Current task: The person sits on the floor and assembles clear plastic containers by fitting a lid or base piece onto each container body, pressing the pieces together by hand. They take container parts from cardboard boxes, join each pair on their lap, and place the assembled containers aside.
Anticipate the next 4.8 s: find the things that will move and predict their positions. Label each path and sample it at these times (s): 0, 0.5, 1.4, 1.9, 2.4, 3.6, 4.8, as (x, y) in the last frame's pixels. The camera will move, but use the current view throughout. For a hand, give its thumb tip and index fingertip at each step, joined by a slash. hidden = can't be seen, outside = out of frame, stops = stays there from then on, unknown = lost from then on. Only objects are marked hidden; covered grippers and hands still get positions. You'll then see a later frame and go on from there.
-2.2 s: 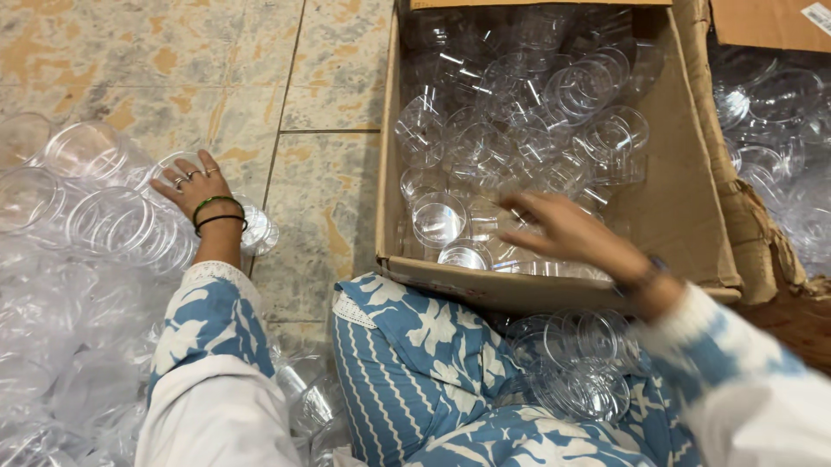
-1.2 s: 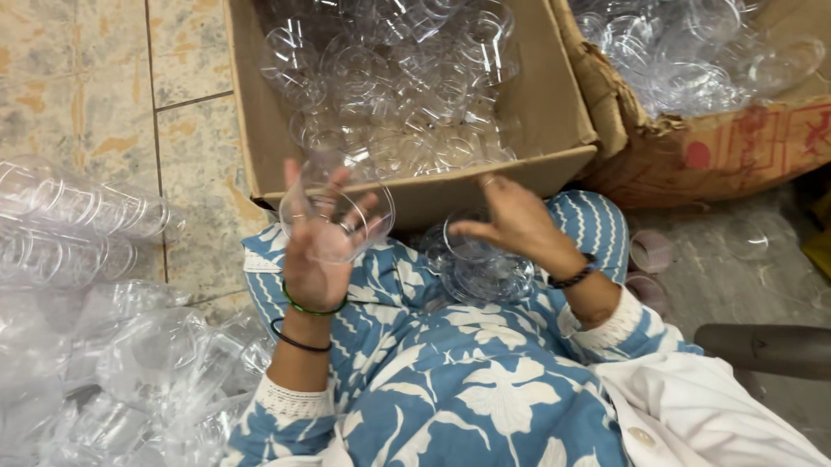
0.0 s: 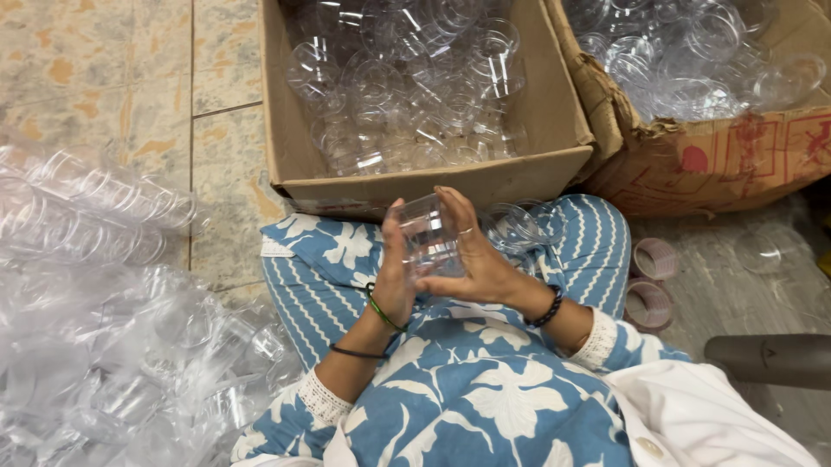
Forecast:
clear plastic container body: (422, 237) (354, 208) (342, 177) (394, 237) (404, 264) (431, 266) (428, 267)
clear round plastic lid: (447, 233) (377, 203) (359, 171) (438, 257) (495, 264) (457, 262) (453, 265)
left hand: (394, 229)/(404, 201) (357, 238)/(311, 182) (388, 212)/(304, 161) (409, 261)/(374, 209) (366, 247)/(400, 229) (399, 234)/(422, 216) (404, 241)/(422, 219)
right hand: (423, 290)/(440, 190) (430, 245)/(425, 158) (361, 208)/(355, 159) (432, 286)/(424, 238) (519, 244)/(519, 222) (459, 314)/(457, 219) (457, 316)/(451, 222)

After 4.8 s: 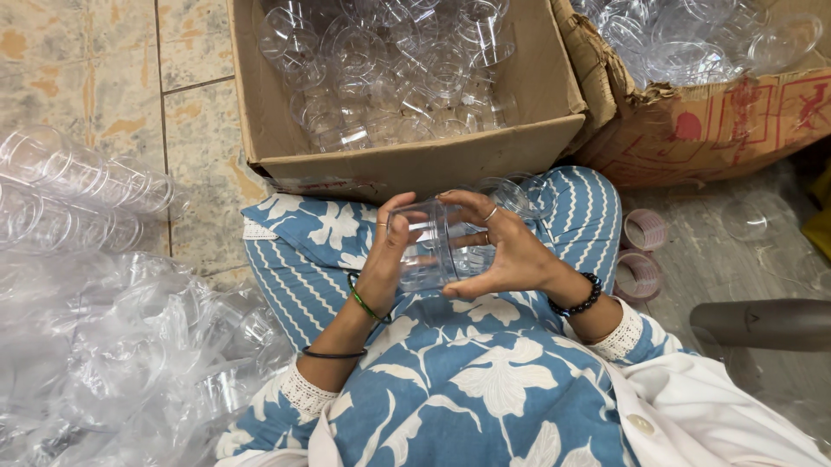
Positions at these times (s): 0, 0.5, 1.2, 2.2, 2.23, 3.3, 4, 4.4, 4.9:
clear plastic container body: (419, 245) (418, 244) (413, 246) (345, 234) (343, 233) (358, 239) (355, 235) (359, 217) (388, 203)
clear round plastic lid: (445, 243) (443, 242) (440, 242) (363, 230) (359, 230) (373, 236) (364, 231) (380, 218) (410, 218)
left hand: (394, 220)/(411, 196) (384, 215)/(409, 196) (378, 213)/(408, 201) (376, 280)/(330, 197) (371, 279)/(327, 196) (377, 274)/(344, 207) (372, 263)/(341, 198) (347, 205)/(352, 185) (411, 220)/(373, 166)
right hand: (450, 294)/(442, 198) (449, 295)/(443, 198) (444, 295)/(437, 199) (367, 262)/(353, 190) (360, 263)/(346, 193) (371, 260)/(362, 208) (350, 246)/(350, 204) (374, 246)/(367, 182) (407, 251)/(405, 183)

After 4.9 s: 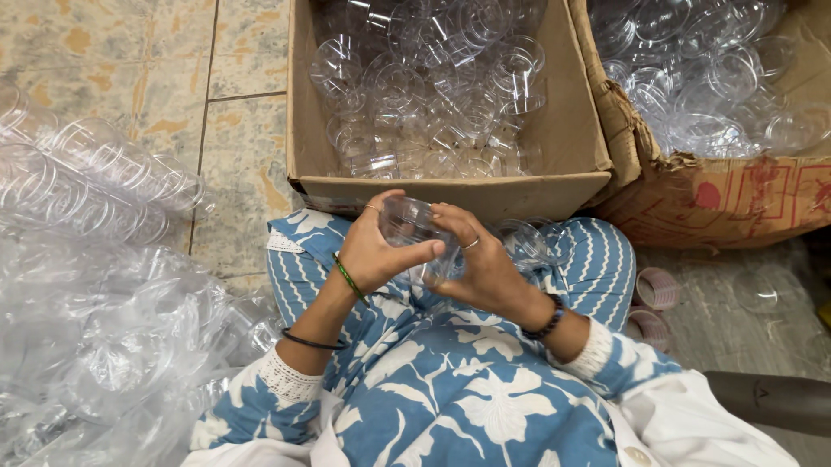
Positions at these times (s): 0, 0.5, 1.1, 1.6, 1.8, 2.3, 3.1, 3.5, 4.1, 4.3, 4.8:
clear plastic container body: (413, 232) (435, 326) (456, 248) (454, 258) (444, 257) (442, 261) (436, 266) (412, 235) (432, 177) (433, 168) (139, 84)
clear round plastic lid: (432, 249) (452, 316) (485, 246) (486, 261) (474, 259) (475, 264) (466, 267) (432, 234) (449, 176) (447, 168) (139, 75)
left hand: (433, 251)/(402, 195) (453, 353)/(442, 268) (455, 288)/(419, 193) (466, 314)/(440, 209) (474, 314)/(432, 210) (475, 323)/(434, 222) (468, 320)/(420, 225) (428, 281)/(408, 192) (439, 216)/(437, 132) (439, 203)/(428, 123) (183, 84)/(131, 85)
right hand: (426, 282)/(434, 216) (480, 356)/(449, 286) (480, 293)/(478, 206) (480, 315)/(492, 222) (472, 312)/(482, 225) (477, 325)/(482, 235) (468, 323)/(471, 237) (436, 272)/(435, 191) (441, 209)/(444, 134) (443, 192)/(451, 125) (461, 164)/(477, 132)

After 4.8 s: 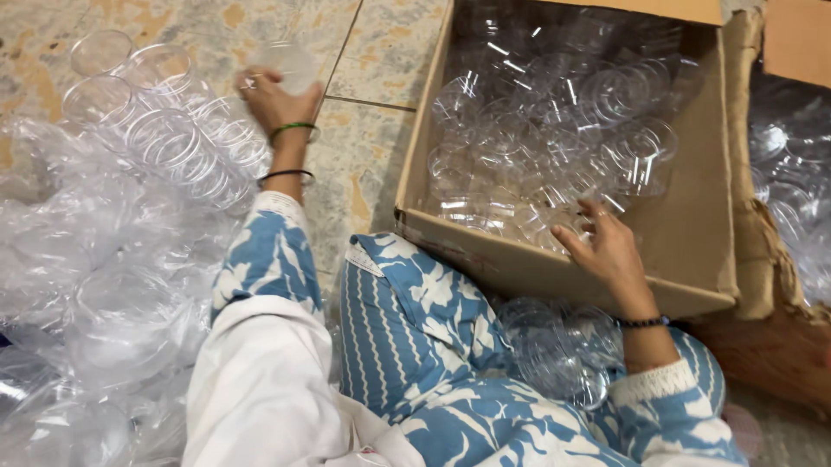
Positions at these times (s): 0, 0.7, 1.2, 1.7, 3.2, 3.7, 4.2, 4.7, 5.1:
clear plastic container body: hidden hidden hidden hidden hidden hidden (548, 161) (531, 307) (527, 303)
clear round plastic lid: hidden hidden hidden hidden (590, 372) (581, 348) (618, 351) (559, 318) (558, 319)
left hand: (318, 81)/(275, 72) (428, 161)/(408, 146) (458, 188)/(446, 181) (450, 177)/(438, 175) (509, 266)/(504, 248) (534, 224)/(526, 186) (543, 178)/(531, 162) (529, 345)/(510, 246) (498, 274)/(534, 254)
right hand: (557, 230)/(583, 202) (559, 237)/(569, 224) (604, 261)/(609, 255) (528, 351)/(535, 332) (571, 401)/(611, 342) (557, 364)/(604, 322) (600, 371)/(633, 314) (540, 353)/(589, 284) (530, 367)/(588, 290)

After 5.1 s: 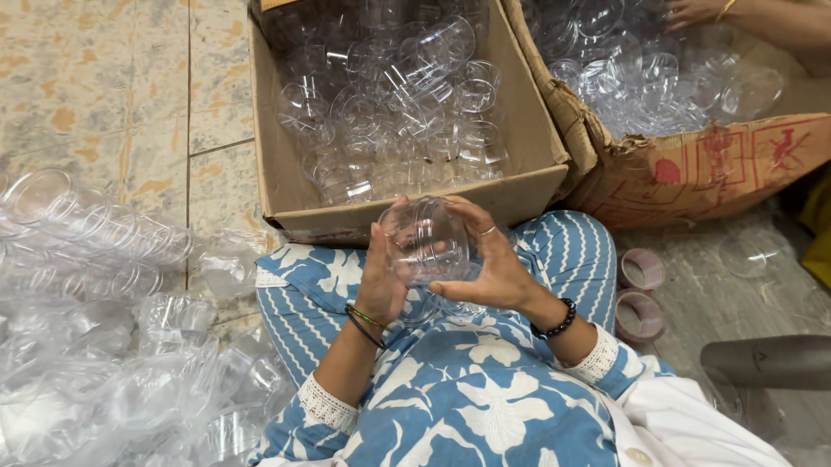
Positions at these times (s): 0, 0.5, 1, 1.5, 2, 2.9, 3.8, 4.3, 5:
clear plastic container body: (415, 241) (416, 238) (418, 230) (431, 238) (432, 242) (423, 224) (394, 255) (407, 231) (397, 205)
clear round plastic lid: (439, 240) (439, 230) (479, 211) (439, 231) (437, 236) (435, 220) (406, 256) (425, 229) (403, 199)
left hand: (373, 227)/(407, 200) (382, 224)/(415, 201) (433, 277)/(401, 187) (439, 284)/(405, 194) (437, 288)/(409, 196) (445, 255)/(407, 190) (405, 290)/(382, 217) (425, 271)/(407, 192) (416, 220)/(388, 157)
right hand: (437, 290)/(450, 205) (439, 277)/(444, 196) (465, 260)/(469, 178) (448, 280)/(440, 205) (446, 284)/(427, 200) (428, 256)/(421, 186) (404, 297)/(383, 228) (430, 270)/(422, 190) (414, 256)/(417, 172)

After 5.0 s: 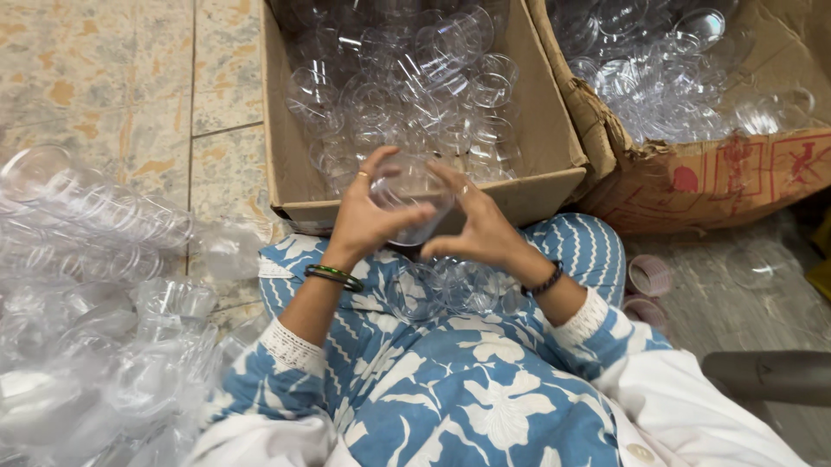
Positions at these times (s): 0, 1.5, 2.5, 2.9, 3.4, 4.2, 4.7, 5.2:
clear plastic container body: hidden hidden hidden hidden (429, 118) (423, 91) (459, 226) (428, 264)
clear round plastic lid: hidden hidden hidden hidden (525, 289) (526, 285) (507, 215) (495, 263)
left hand: (427, 217)/(401, 151) (70, 244)/(20, 280) (252, 271)/(203, 252) (252, 320)/(212, 299) (430, 147)/(409, 116) (432, 132)/(394, 82) (461, 275)/(437, 192) (430, 298)/(404, 201)
right hand: (423, 255)/(430, 168) (463, 181)/(473, 149) (452, 236)/(454, 217) (423, 318)/(415, 283) (541, 288)/(538, 264) (502, 339)/(500, 284) (508, 264)/(528, 169) (512, 303)/(512, 205)

